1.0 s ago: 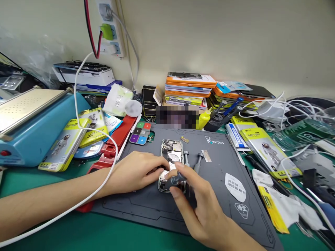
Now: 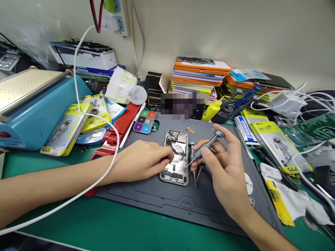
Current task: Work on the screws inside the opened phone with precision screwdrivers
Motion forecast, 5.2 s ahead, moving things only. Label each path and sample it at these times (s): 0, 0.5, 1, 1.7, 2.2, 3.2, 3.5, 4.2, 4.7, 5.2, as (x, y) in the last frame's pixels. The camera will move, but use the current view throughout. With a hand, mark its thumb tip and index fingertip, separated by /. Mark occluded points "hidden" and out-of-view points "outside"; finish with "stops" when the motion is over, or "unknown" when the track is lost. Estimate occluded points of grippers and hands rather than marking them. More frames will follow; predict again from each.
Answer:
grey precision screwdriver: (205, 147) (204, 149) (202, 149) (200, 150) (199, 151) (199, 151) (196, 152) (182, 150) (175, 152) (178, 154)
left hand: (166, 160)/(170, 161) (167, 161)/(160, 161) (171, 167)/(159, 165) (168, 158)/(157, 163) (167, 158)/(160, 159) (166, 155)/(164, 154) (165, 152)/(165, 151) (165, 147)/(161, 151) (165, 148)/(162, 150) (166, 150)/(163, 152)
right hand: (204, 145)/(213, 125) (201, 146)/(211, 126) (200, 150)/(214, 127) (197, 152)/(209, 128) (196, 151)/(208, 127) (194, 154)/(208, 129) (191, 158)/(204, 130) (177, 157)/(183, 131) (172, 159)/(172, 137) (179, 162)/(179, 136)

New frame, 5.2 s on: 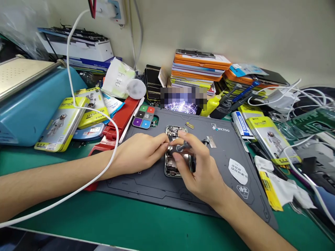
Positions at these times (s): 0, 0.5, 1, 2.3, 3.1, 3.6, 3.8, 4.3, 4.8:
grey precision screwdriver: (180, 148) (183, 145) (190, 142) (182, 147) stops
left hand: (166, 145)/(163, 147) (167, 156)/(166, 151) (167, 147)/(167, 146) (164, 146)/(168, 146) (162, 146)/(167, 146) (164, 144)/(168, 145) (164, 129)/(166, 130) (179, 90)/(179, 89) (181, 94)/(180, 92)
right hand: (180, 156)/(181, 130) (178, 154)/(187, 126) (186, 148)/(198, 123) (180, 154)/(188, 129) (179, 155)/(186, 128) (180, 154)/(185, 128) (182, 154)/(184, 128) (182, 156)/(181, 130) (182, 155)/(180, 129)

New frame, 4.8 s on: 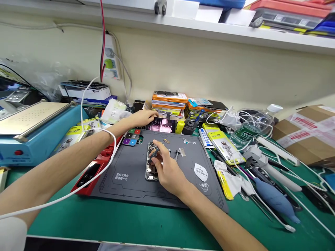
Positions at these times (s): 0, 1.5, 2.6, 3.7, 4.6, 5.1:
grey precision screwdriver: (154, 153) (154, 154) (154, 152) (152, 153) (161, 149) (160, 149)
left hand: (157, 118)/(157, 117) (157, 120)/(158, 116) (145, 157)/(148, 157) (146, 161)/(148, 161) (148, 157)/(147, 159) (147, 155)/(141, 160)
right hand: (155, 159)/(153, 141) (155, 158)/(153, 140) (156, 156)/(155, 138) (152, 161)/(153, 140) (158, 154)/(163, 136) (158, 155)/(163, 136)

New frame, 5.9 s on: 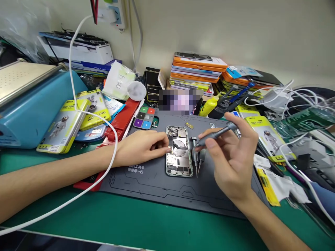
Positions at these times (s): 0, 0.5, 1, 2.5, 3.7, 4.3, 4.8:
grey precision screwdriver: (214, 135) (207, 135) (208, 135) (193, 122) (189, 132) (205, 121) (198, 121)
left hand: (169, 150)/(164, 149) (170, 153)/(167, 151) (171, 151)/(169, 153) (169, 141)/(169, 143) (169, 147)/(169, 147) (170, 143)/(170, 145) (170, 143)/(167, 147)
right hand: (206, 142)/(223, 116) (200, 141)/(213, 118) (200, 142)/(215, 116) (194, 131)/(198, 106) (190, 135)/(197, 115) (201, 124)/(215, 104) (194, 124)/(204, 105)

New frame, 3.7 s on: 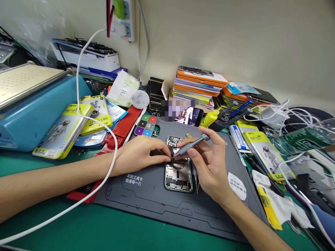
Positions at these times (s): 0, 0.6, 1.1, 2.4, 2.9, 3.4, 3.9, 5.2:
grey precision screwdriver: (191, 146) (206, 135) (200, 134) (197, 134) (198, 134) (201, 135) (197, 136) (192, 137)
right hand: (192, 149)/(199, 130) (202, 138)/(217, 120) (195, 137)/(205, 119) (196, 138)/(201, 117) (194, 138)/(206, 117) (195, 139)/(207, 119) (194, 140)/(204, 120) (196, 142)/(197, 120)

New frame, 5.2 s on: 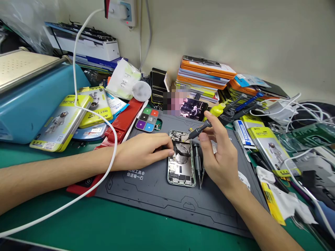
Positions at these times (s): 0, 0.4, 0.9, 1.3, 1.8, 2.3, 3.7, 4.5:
grey precision screwdriver: (198, 131) (199, 131) (200, 131) (200, 132) (200, 132) (210, 139) (206, 139) (206, 141)
left hand: (174, 152)/(170, 154) (174, 152)/(170, 154) (174, 152)/(170, 154) (174, 152)/(170, 154) (176, 148)/(172, 150) (175, 146)/(175, 148) stops
right hand: (201, 136)/(204, 113) (203, 135)/(207, 112) (205, 137)/(208, 113) (206, 137)/(208, 113) (196, 140)/(211, 114) (203, 145)/(225, 123) (202, 143)/(219, 122) (201, 145)/(218, 123)

